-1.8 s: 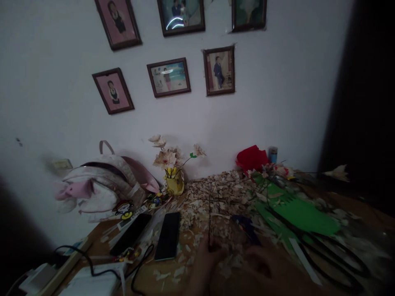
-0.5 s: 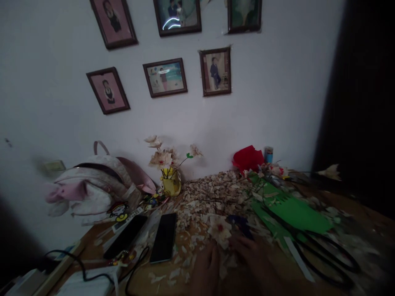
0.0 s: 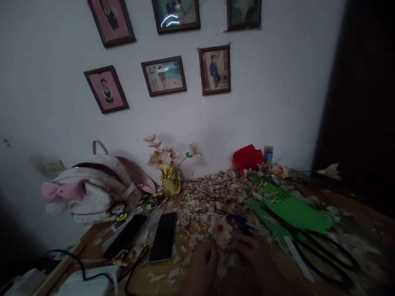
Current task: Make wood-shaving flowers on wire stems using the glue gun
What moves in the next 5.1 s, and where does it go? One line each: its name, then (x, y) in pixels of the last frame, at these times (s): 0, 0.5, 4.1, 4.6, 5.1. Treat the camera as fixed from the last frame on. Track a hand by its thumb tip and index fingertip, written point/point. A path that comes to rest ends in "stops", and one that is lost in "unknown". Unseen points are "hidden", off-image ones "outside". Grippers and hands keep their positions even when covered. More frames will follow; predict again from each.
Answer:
wood-shaving flower on wire stem: (220, 231) (221, 232) (217, 259) (215, 253) (209, 245)
right hand: (231, 240)/(228, 240) (233, 240)/(228, 240) (227, 258)/(222, 251) (228, 257)/(223, 247) (232, 250)/(226, 251)

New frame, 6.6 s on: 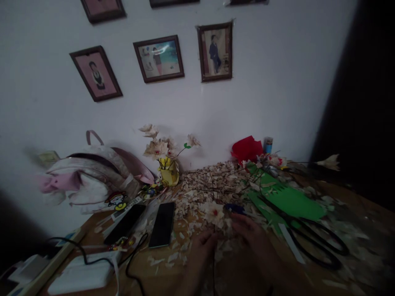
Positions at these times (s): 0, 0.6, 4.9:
left hand: (222, 234)/(223, 242) (221, 231)/(215, 244) unknown
right hand: (233, 223)/(231, 217) (225, 235)/(225, 236) (237, 218)/(238, 221)

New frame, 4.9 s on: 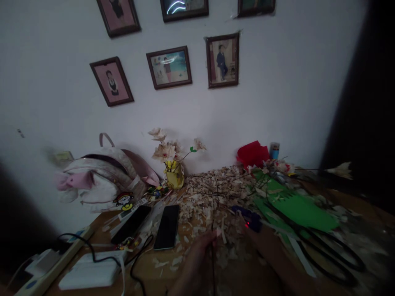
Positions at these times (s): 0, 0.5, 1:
dark blue glue gun: (249, 220) (241, 220) (242, 222)
right hand: (243, 223)/(243, 227) (235, 223)/(238, 224) (254, 239)/(258, 231)

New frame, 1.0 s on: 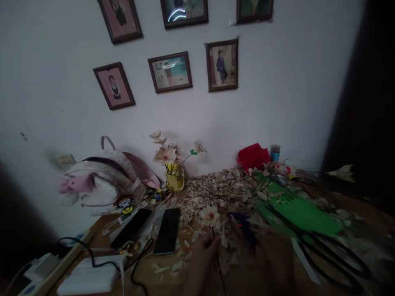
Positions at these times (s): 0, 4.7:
wood-shaving flower on wire stem: (210, 218) (226, 227)
left hand: (221, 236)/(214, 249) (227, 238)/(232, 250)
right hand: (257, 243)/(260, 235) (242, 236)/(236, 234)

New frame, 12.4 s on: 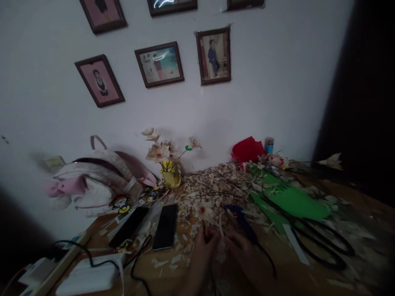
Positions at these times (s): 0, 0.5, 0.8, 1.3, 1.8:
wood-shaving flower on wire stem: (203, 212) (204, 213) (206, 213) (213, 214) (204, 212)
left hand: (221, 233)/(212, 234) (223, 235)/(212, 236) (222, 235)/(210, 238) (227, 245)/(218, 240) (223, 232)/(210, 234)
right hand: (226, 238)/(223, 244) (227, 238)/(226, 239) (230, 234)/(229, 238) (229, 235)/(226, 232) (227, 239)/(226, 243)

